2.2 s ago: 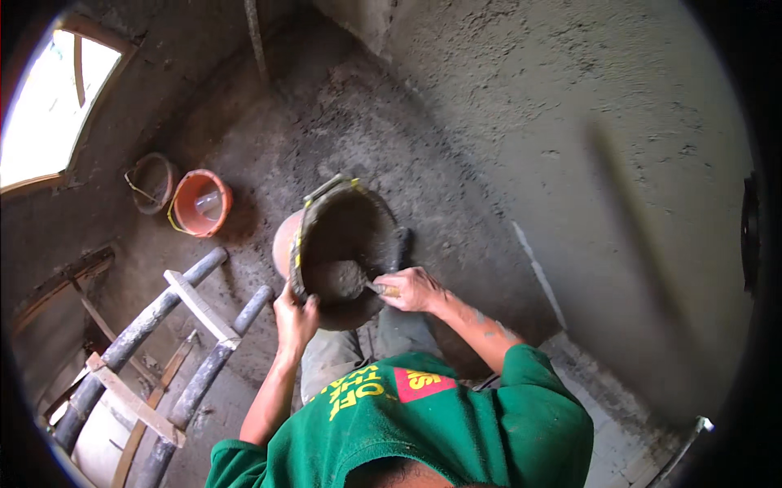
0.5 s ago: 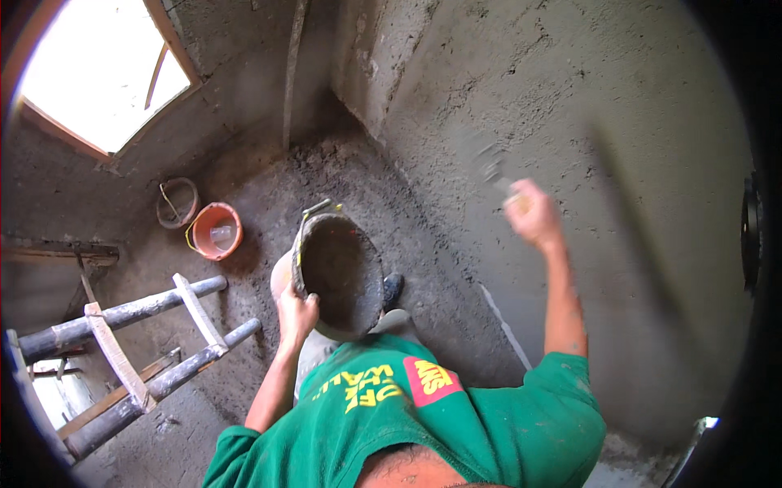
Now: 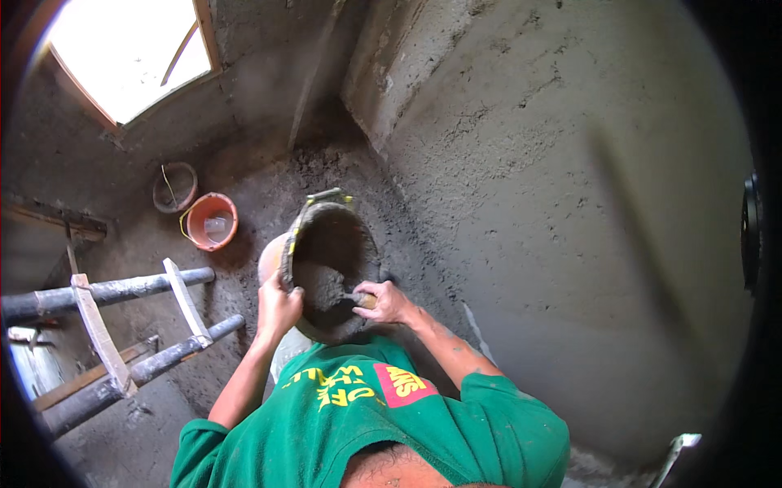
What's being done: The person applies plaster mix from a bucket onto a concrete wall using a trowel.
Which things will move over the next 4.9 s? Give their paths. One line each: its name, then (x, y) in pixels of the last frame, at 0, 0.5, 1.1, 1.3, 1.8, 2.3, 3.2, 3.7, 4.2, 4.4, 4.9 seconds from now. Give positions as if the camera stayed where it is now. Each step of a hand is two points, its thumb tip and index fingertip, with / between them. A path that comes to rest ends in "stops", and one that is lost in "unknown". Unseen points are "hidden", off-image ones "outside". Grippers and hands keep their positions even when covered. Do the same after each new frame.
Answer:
plaster-coated orange bucket: (326, 268) (314, 264) (319, 255) (315, 262) (317, 264) (327, 245) (329, 251) (337, 244) (329, 252) (337, 258) (325, 260)
trowel with wooden handle: (338, 294) (510, 131) (334, 281) (363, 226) (396, 204) (345, 265) (437, 180) (499, 123) (434, 180) (452, 162) (510, 105)
left hand: (297, 290)/(292, 274) (296, 285)/(287, 275) (297, 281)/(291, 268) (291, 292)/(286, 281) (297, 276)/(290, 259) (297, 268)/(292, 250) (303, 264)/(304, 244) (311, 267)/(306, 244) (311, 262)/(307, 237) (314, 266)/(315, 237) (296, 282)/(288, 261)
right hand: (361, 310)/(361, 297) (515, 149)/(513, 152) (355, 293)/(355, 280) (401, 233)/(397, 232) (430, 216)/(431, 213) (374, 281)/(374, 267) (361, 285)/(363, 284) (544, 140)/(539, 142) (484, 195)/(475, 187) (377, 286)/(376, 282) (556, 128)/(549, 128)

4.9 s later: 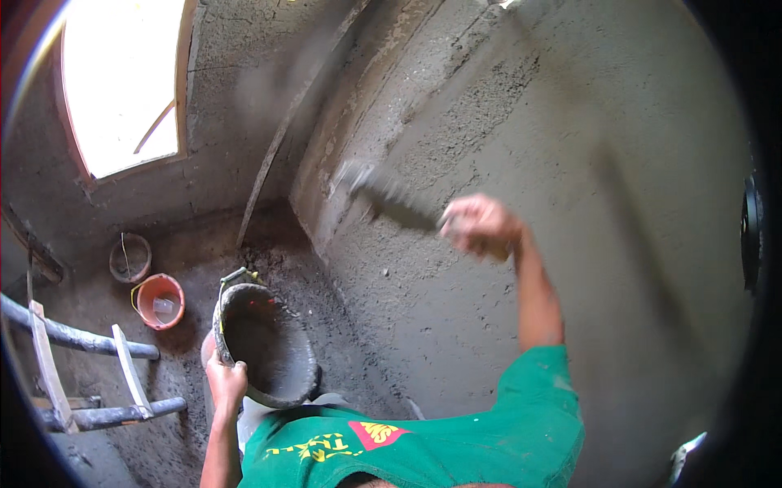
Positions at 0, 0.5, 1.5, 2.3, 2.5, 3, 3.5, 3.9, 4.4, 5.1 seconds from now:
plaster-coated orange bucket: (263, 345) (262, 352) (277, 372) (312, 416) (301, 415) (304, 425) (332, 435) (293, 433) (292, 435) (330, 454)
trowel with wooden handle: (415, 212) (385, 278) (525, 201) (364, 397) (323, 432) (511, 314) (429, 389) (348, 441) (515, 292) (406, 411)
left hand: (237, 362)/(231, 343) (240, 360)/(237, 332) (263, 389)/(251, 371) (282, 421)/(286, 397) (272, 434)/(266, 413) (279, 431)/(271, 402) (314, 442)/(322, 424) (270, 449)/(259, 424) (266, 447)/(259, 421) (320, 451)/(316, 424)
right hand: (455, 227)/(450, 227) (418, 298)/(415, 288) (513, 205)/(513, 213) (315, 446)/(314, 437) (359, 446)/(359, 437) (517, 337)/(518, 333) (324, 456)/(324, 450) (391, 453)/(390, 443) (530, 326)/(530, 320) (364, 458)/(366, 455)

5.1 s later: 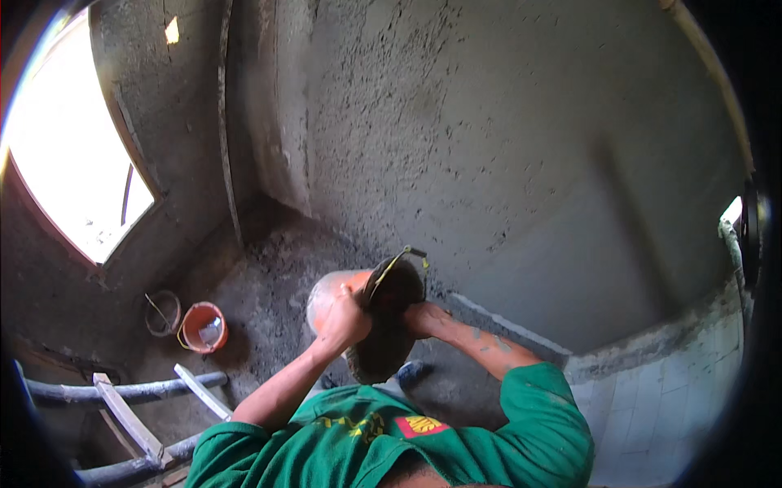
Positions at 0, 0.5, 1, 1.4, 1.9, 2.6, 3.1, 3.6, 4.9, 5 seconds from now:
plaster-coated orange bucket: (373, 312) (362, 329) (354, 332) (370, 314) (376, 335) (302, 369) (287, 454) (257, 370) (324, 171) (319, 169)
trowel with wooden handle: (408, 239) (384, 332) (491, 125) (386, 315) (384, 315) (381, 314) (428, 208) (427, 316) (329, 231) (324, 234)
left hand: (361, 311)/(348, 292) (340, 348)/(327, 332) (334, 348)/(317, 325) (347, 312)/(350, 289) (386, 306)/(382, 303) (280, 396)/(272, 392) (259, 469)/(254, 482) (236, 381)/(228, 382) (308, 158)/(306, 156) (308, 157)/(306, 155)
right hand: (415, 323)/(416, 322) (419, 335)/(418, 327) (501, 139)/(501, 139) (396, 319)/(395, 319) (381, 366)/(382, 366) (411, 304)/(409, 304) (430, 209)/(436, 212) (424, 323)/(425, 324) (331, 235)/(332, 233) (320, 237)/(321, 237)

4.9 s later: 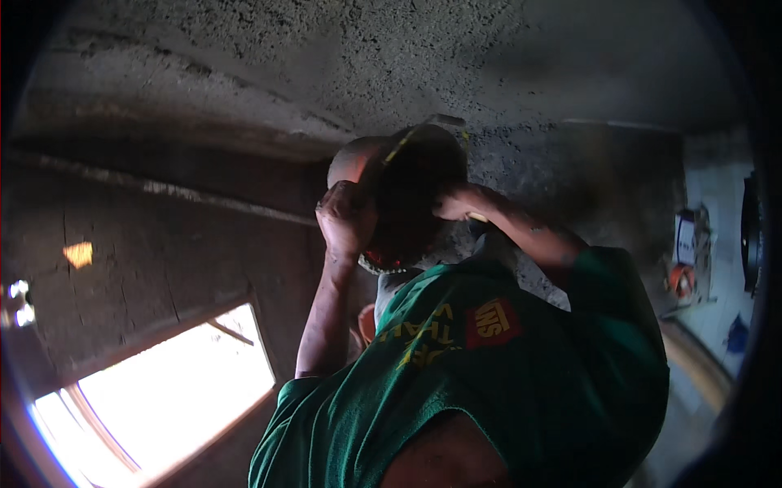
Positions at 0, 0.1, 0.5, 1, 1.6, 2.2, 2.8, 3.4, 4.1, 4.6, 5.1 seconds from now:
plaster-coated orange bucket: (401, 189) (392, 193) (342, 195) (311, 181) (295, 184) (307, 192) (328, 207) (320, 175) (287, 177) (309, 191) (284, 186)
trowel with wooden handle: (450, 210) (446, 217) (343, 218) (564, 220) (373, 110) (358, 172) (347, 222) (477, 181) (393, 118) (299, 200) (353, 173)
left hand: (360, 193)/(358, 198) (358, 190)/(355, 194) (305, 179)/(292, 185) (268, 170)/(259, 175) (246, 174)/(233, 181) (278, 175)/(267, 178) (303, 192)/(282, 193) (279, 160)/(267, 165) (242, 172)/(230, 178) (278, 175)/(264, 179) (269, 175)/(256, 177)
right hand: (456, 214)/(454, 209) (445, 225)/(445, 221) (356, 251)/(354, 234) (538, 236)/(545, 221) (383, 149)/(385, 143) (330, 221)/(336, 217) (345, 235)/(344, 227) (458, 213)/(458, 195) (396, 137)/(400, 118) (305, 221)/(311, 218) (343, 206)/(356, 206)

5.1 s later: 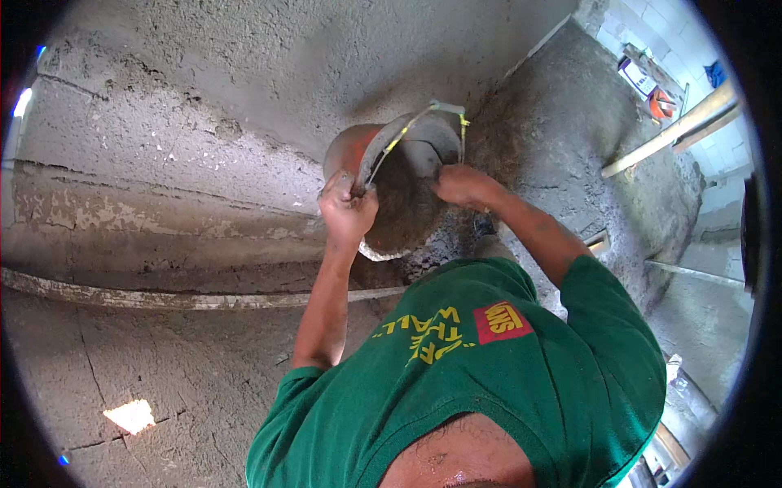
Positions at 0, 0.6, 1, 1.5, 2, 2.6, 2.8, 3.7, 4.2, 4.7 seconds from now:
plaster-coated orange bucket: (395, 182) (392, 173) (360, 215) (351, 242) (395, 305) (450, 325) (459, 331) (447, 329) (439, 336) (439, 336)
trowel with wooden handle: (429, 167) (417, 176) (558, 63) (539, 24) (546, 199) (439, 135) (422, 166) (445, 199) (451, 187) (431, 242)
left hand: (369, 184)/(357, 192) (354, 177)/(343, 184) (328, 214)/(321, 219) (322, 254)/(313, 264) (379, 335)/(375, 345) (455, 347)/(458, 357) (461, 352)/(464, 361) (458, 347)/(457, 353) (494, 344)/(490, 353) (450, 277)/(448, 275)
right hand: (441, 201)/(449, 198) (444, 198)/(432, 194) (561, 86)/(552, 72) (514, 17)/(521, 18) (556, 218)/(555, 215) (456, 134)/(463, 134) (435, 167)/(437, 163) (452, 209)/(456, 207) (453, 193)/(459, 196) (443, 239)/(440, 235)

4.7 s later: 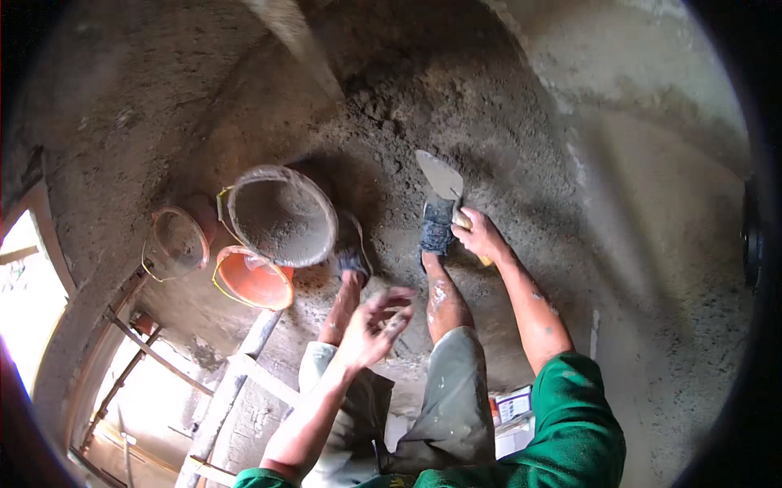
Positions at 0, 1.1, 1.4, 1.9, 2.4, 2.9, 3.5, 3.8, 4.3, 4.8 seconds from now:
trowel with wooden handle: (450, 195) (440, 99) (425, 174) (447, 58) (496, 54) (468, 89) (448, 159) (438, 192) (414, 201) (414, 157)
left hand: (402, 316)/(403, 296) (459, 300)/(451, 303) (463, 303)/(456, 305) (483, 297)/(472, 302) (485, 286)/(474, 291) (493, 286)/(482, 293) (494, 284)/(484, 289) (490, 283)/(478, 290) (484, 300)/(479, 300) (487, 304)/(479, 306)
right hand: (454, 227)/(458, 214) (445, 126)/(448, 121) (444, 186)/(440, 180) (466, 75)/(462, 68) (500, 77)/(502, 75) (485, 111)/(485, 107) (422, 48)/(417, 42) (458, 189)/(450, 183) (435, 195)/(430, 191) (440, 167)/(434, 159)

